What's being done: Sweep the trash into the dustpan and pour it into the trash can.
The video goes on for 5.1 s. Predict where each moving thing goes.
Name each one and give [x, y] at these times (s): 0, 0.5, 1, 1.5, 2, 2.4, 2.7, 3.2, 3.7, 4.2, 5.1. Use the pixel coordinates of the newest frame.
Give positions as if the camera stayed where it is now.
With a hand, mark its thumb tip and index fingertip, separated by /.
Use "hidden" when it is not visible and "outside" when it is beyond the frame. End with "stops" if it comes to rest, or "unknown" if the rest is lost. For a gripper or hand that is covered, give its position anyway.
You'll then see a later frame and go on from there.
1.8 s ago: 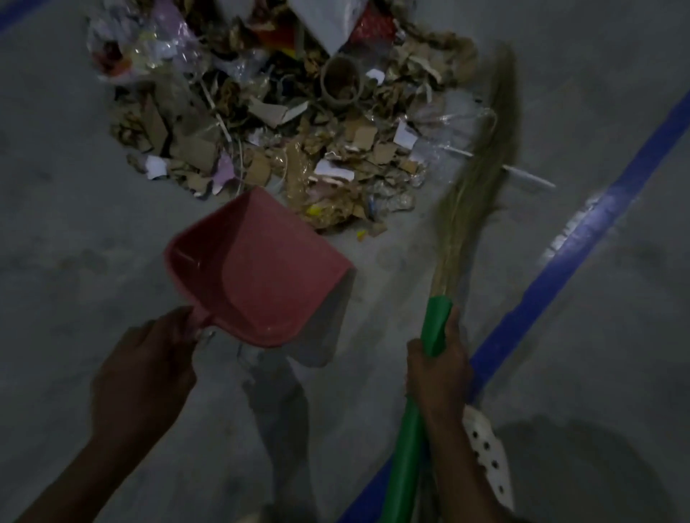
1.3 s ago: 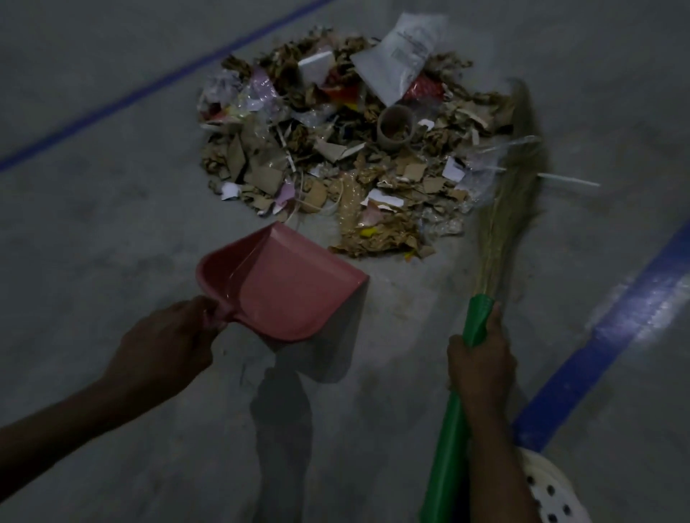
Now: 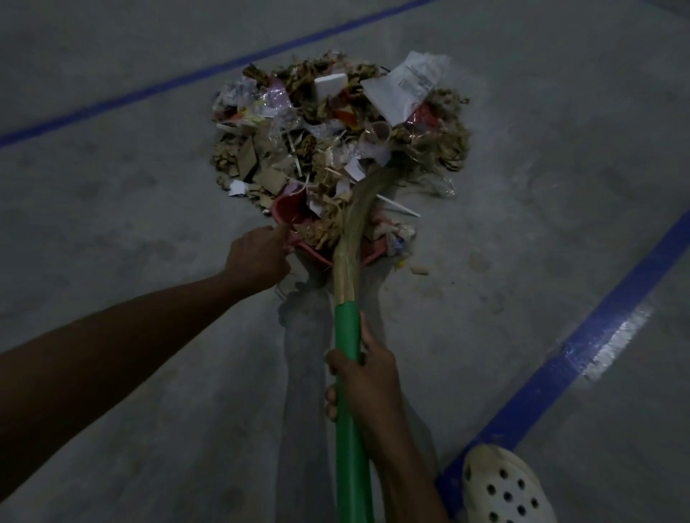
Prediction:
red plastic dustpan: [318, 232] [334, 227] [334, 222] [339, 192] [338, 193] [338, 189] [334, 191] [343, 204] [349, 232] [324, 215] [319, 223]
grass broom with green handle: [346, 305] [480, 292] [482, 265] [401, 227] [442, 222] [393, 224] [381, 259] [434, 325] [437, 314] [399, 301] [402, 308]
pile of cardboard, paper and plastic scraps: [334, 140] [339, 132] [343, 130] [335, 120] [333, 122] [328, 121] [331, 116] [328, 116] [329, 129] [320, 126] [320, 126]
left hand: [284, 258]/[282, 236] [295, 256]/[286, 238] [286, 237]/[281, 224] [295, 202]/[294, 193] [296, 199]/[292, 187] [296, 196]/[294, 182] [296, 200]/[292, 187] [297, 226]/[293, 208] [300, 241]/[300, 225] [277, 234]/[276, 217] [268, 238]/[268, 222]
right hand: [330, 357]/[361, 307] [453, 342]/[495, 299] [459, 291]/[482, 272] [394, 261]/[413, 232] [426, 249]/[441, 228] [386, 260]/[405, 224] [373, 305]/[398, 253] [414, 384]/[457, 325] [422, 374]/[460, 311] [388, 369]/[419, 303] [385, 367]/[418, 309]

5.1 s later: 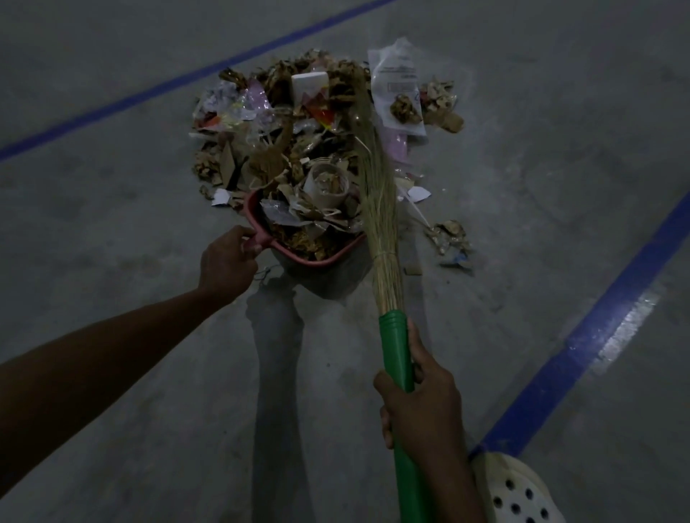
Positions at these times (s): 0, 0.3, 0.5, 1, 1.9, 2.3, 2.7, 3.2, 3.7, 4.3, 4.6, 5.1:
red plastic dustpan: [304, 229] [297, 230] [284, 221] outside hidden hidden hidden hidden hidden hidden hidden hidden
grass broom with green handle: [392, 316] [390, 308] [400, 280] hidden hidden hidden hidden hidden hidden hidden hidden hidden
left hand: [251, 248]/[251, 232] [244, 264]/[244, 241] [216, 278]/[217, 242] unknown
right hand: [378, 380]/[409, 316] [372, 382]/[406, 310] [381, 400]/[423, 284] unknown

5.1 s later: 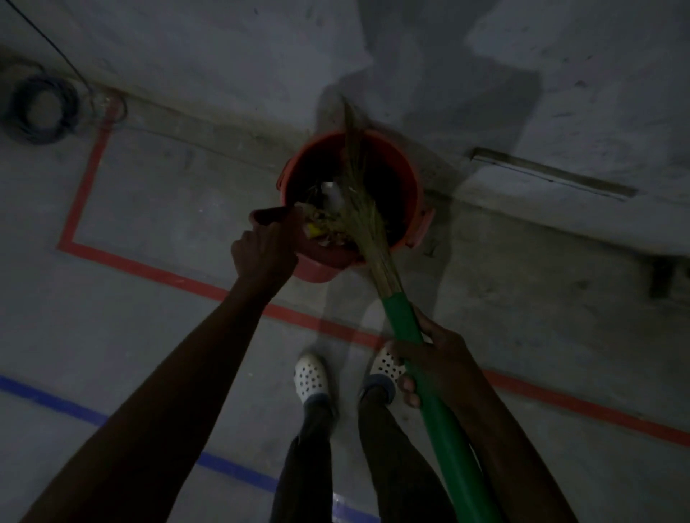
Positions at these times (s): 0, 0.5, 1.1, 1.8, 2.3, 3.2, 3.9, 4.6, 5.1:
red plastic dustpan: [310, 237] [294, 244] [298, 216] [302, 240] [287, 244] [338, 268] [315, 238] [324, 264] [292, 280]
grass broom with green handle: [395, 300] [359, 297] [338, 299] [328, 345] [356, 362] [310, 323] [401, 406] [356, 319] [380, 358]
left hand: [280, 254]/[271, 236] [259, 281]/[267, 259] [256, 253]/[268, 236] [257, 279]/[271, 265] [245, 282]/[258, 266] [265, 309]/[285, 292] [268, 269]/[276, 255] [268, 306]/[280, 290] [233, 326]/[252, 307]
right hand: [385, 351]/[393, 305] [341, 350]/[341, 339] [316, 349]/[345, 302] [311, 397]/[340, 337] [347, 424]/[370, 361] [297, 384]/[327, 319] [370, 481]/[409, 411] [336, 373]/[364, 324] [360, 415]/[395, 361]

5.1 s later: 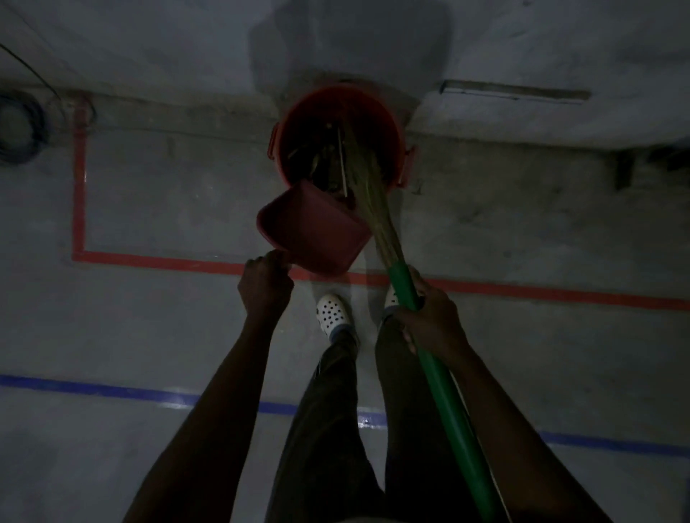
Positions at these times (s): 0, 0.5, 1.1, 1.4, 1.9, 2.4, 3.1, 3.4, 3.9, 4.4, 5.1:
red plastic dustpan: [314, 229] [309, 235] [288, 223] [268, 218] [188, 285] outside outside outside outside [380, 499] outside
grass broom with green handle: [398, 270] [383, 279] [422, 294] [431, 274] [364, 253] [295, 398] outside outside outside outside outside
left hand: [277, 274]/[287, 257] [276, 288]/[281, 265] [250, 268]/[248, 245] [232, 271]/[230, 255] [191, 342]/[185, 342] outside outside outside outside [369, 496]/[370, 475] [352, 522]/[356, 499]
right hand: [392, 311]/[409, 270] [385, 329]/[401, 265] [426, 347]/[441, 276] [432, 328]/[449, 261] [395, 298]/[382, 263] [349, 396]/[297, 378] outside outside outside outside outside

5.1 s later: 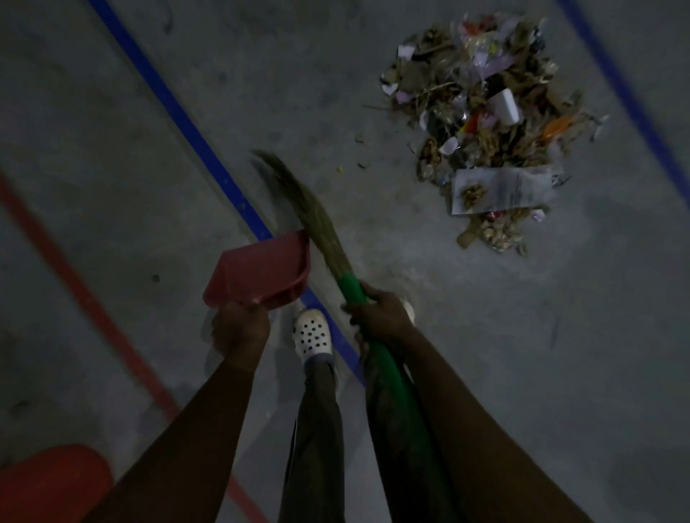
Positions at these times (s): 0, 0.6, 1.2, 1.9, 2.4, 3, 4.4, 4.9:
red plastic dustpan: [260, 272] [272, 236] [293, 234] [406, 198] [420, 201] [430, 183] [452, 178] [449, 182]
grass broom with green handle: [347, 280] [346, 256] [375, 287] [461, 238] [573, 268] [492, 250] [467, 233] [517, 276]
pile of cardboard, paper and plastic scraps: [485, 124] [485, 124] [485, 124] [485, 124] [485, 124] [488, 121] [486, 120] [516, 114]
white printed plastic bag: [503, 190] [503, 190] [503, 190] [503, 190] [503, 190] [491, 182] [469, 161] [483, 160]
left hand: [254, 296]/[234, 307] [265, 263]/[251, 266] [292, 252]/[278, 258] [393, 222]/[374, 212] [399, 230]/[384, 211] [400, 192]/[396, 179] [422, 181]/[423, 170] [415, 200]/[411, 183]
right hand: [352, 302]/[365, 279] [351, 284]/[366, 259] [376, 312]/[394, 289] [448, 268]/[473, 248] [551, 282]/[579, 285] [474, 264]/[495, 260] [453, 252]/[477, 238] [480, 298]/[516, 273]

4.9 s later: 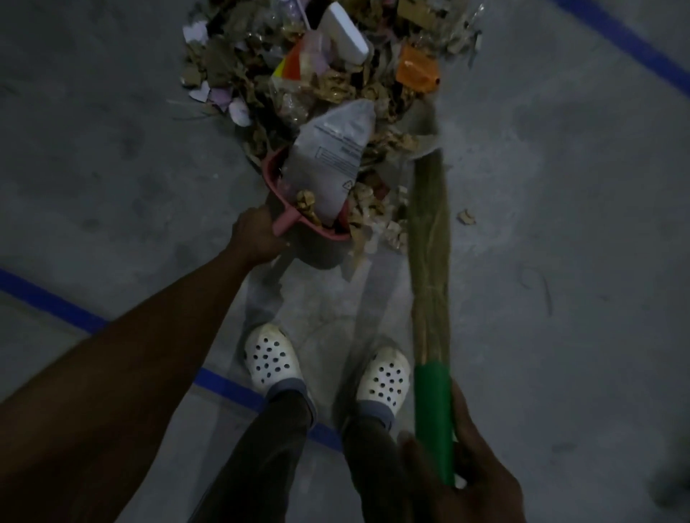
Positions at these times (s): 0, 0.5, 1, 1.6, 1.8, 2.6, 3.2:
red plastic dustpan: [318, 194] [312, 193] [315, 196] [313, 194] [309, 196] [310, 187] [320, 137]
grass broom with green handle: [432, 367] [373, 236] [440, 303] [336, 242] [335, 270] [380, 391] outside
pile of cardboard, paper and plastic scraps: [323, 75] [319, 92] [313, 77] [303, 81] [297, 87] outside outside
white printed plastic bag: [329, 160] [329, 156] [331, 160] [301, 165] [293, 178] [286, 168] [287, 118]
left hand: [282, 243]/[269, 220] [275, 234]/[274, 219] [275, 242]/[273, 230] [272, 231]/[266, 227] [274, 226]/[267, 225] [270, 258]/[264, 247] [258, 288]/[253, 277]
right hand: [390, 428]/[424, 379] [353, 273]/[378, 252] [413, 345]/[466, 304] [324, 287]/[352, 249] [330, 317]/[355, 263] [364, 501]/[408, 388] outside

